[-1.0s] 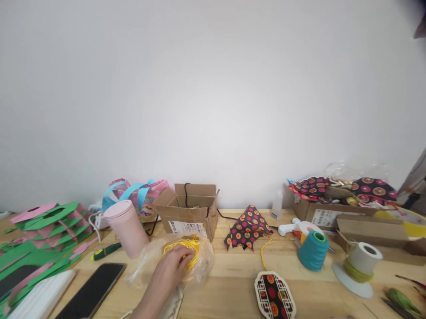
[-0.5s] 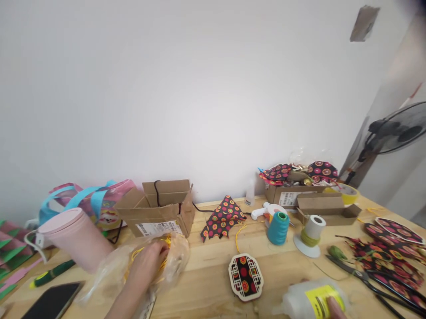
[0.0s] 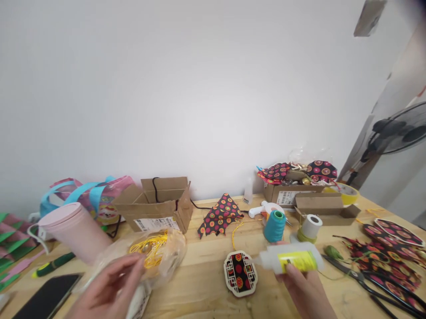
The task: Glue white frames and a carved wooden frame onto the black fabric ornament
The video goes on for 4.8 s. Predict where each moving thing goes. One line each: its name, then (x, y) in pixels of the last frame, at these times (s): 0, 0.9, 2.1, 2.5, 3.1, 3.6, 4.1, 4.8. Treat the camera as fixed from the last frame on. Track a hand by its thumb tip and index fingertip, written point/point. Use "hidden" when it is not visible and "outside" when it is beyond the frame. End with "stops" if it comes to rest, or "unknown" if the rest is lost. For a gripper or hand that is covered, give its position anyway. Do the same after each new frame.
white glue bottle with yellow label: (292, 260) (258, 231) hidden (252, 237) (252, 237) (251, 237) (264, 231) (275, 230)
left hand: (143, 260)/(137, 254) (232, 240)/(234, 248) (233, 241)/(234, 249) (234, 243)/(234, 252) (234, 243)/(234, 252) (233, 244)/(234, 252) (236, 246)/(238, 251) (242, 250)/(247, 253)
right hand: (288, 257)/(282, 249) (246, 233)/(250, 233) unknown

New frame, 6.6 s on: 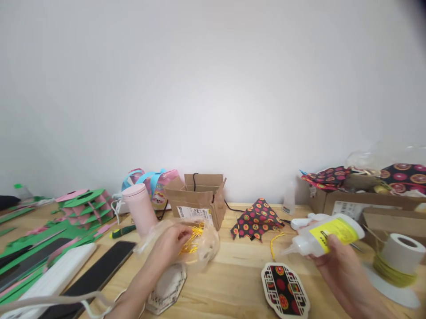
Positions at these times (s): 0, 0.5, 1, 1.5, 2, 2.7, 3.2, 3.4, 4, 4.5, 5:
white glue bottle with yellow label: (329, 236) (325, 237) (321, 239) (304, 258) (298, 262) (300, 267) (304, 264) (313, 254) (325, 245) (327, 243) (328, 242)
left hand: (191, 233)/(193, 236) (196, 238)/(195, 248) (196, 228)/(194, 233) (255, 238)/(257, 253) (270, 254)/(270, 271) (275, 259)/(273, 278) (275, 258)/(274, 278) (278, 262)/(279, 281) (289, 296)/(293, 302) (280, 293)/(294, 295) (284, 297)/(296, 309)
right hand: (325, 231)/(315, 220) (321, 232)/(312, 223) (309, 234)/(305, 234) (285, 265)/(290, 262) (282, 276)/(285, 269) (284, 283)/(288, 278) (286, 275)/(292, 271) (298, 257)/(298, 253) (317, 241)/(309, 234) (320, 239)/(313, 236) (321, 239)/(314, 238)

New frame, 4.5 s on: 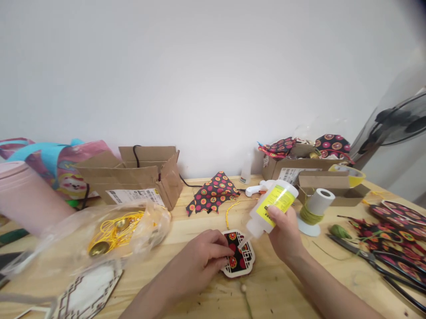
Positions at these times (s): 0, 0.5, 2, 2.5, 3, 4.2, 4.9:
white glue bottle with yellow label: (273, 207) (273, 207) (273, 206) (275, 206) (254, 218) (250, 223) (250, 223)
left hand: (229, 261)/(241, 258) (231, 264)/(242, 269) (132, 234)/(124, 242) (131, 235)/(124, 244) unknown
right hand: (268, 205)/(261, 203) (268, 205)/(262, 205) (268, 199)/(265, 200) (270, 200)/(264, 197) (239, 225)/(244, 220) (232, 233)/(245, 233) (233, 233)/(245, 232)

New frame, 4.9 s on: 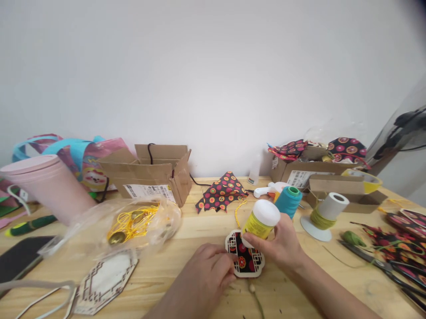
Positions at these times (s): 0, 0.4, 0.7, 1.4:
white glue bottle with yellow label: (260, 222) (264, 220) (277, 208) (286, 205)
left hand: (233, 270)/(238, 265) (233, 269)/(240, 263) (236, 260)/(239, 262) (242, 242)/(248, 244)
right hand: (244, 231)/(255, 231) (247, 225)/(254, 224) (261, 210)/(264, 204) (272, 202)/(274, 200)

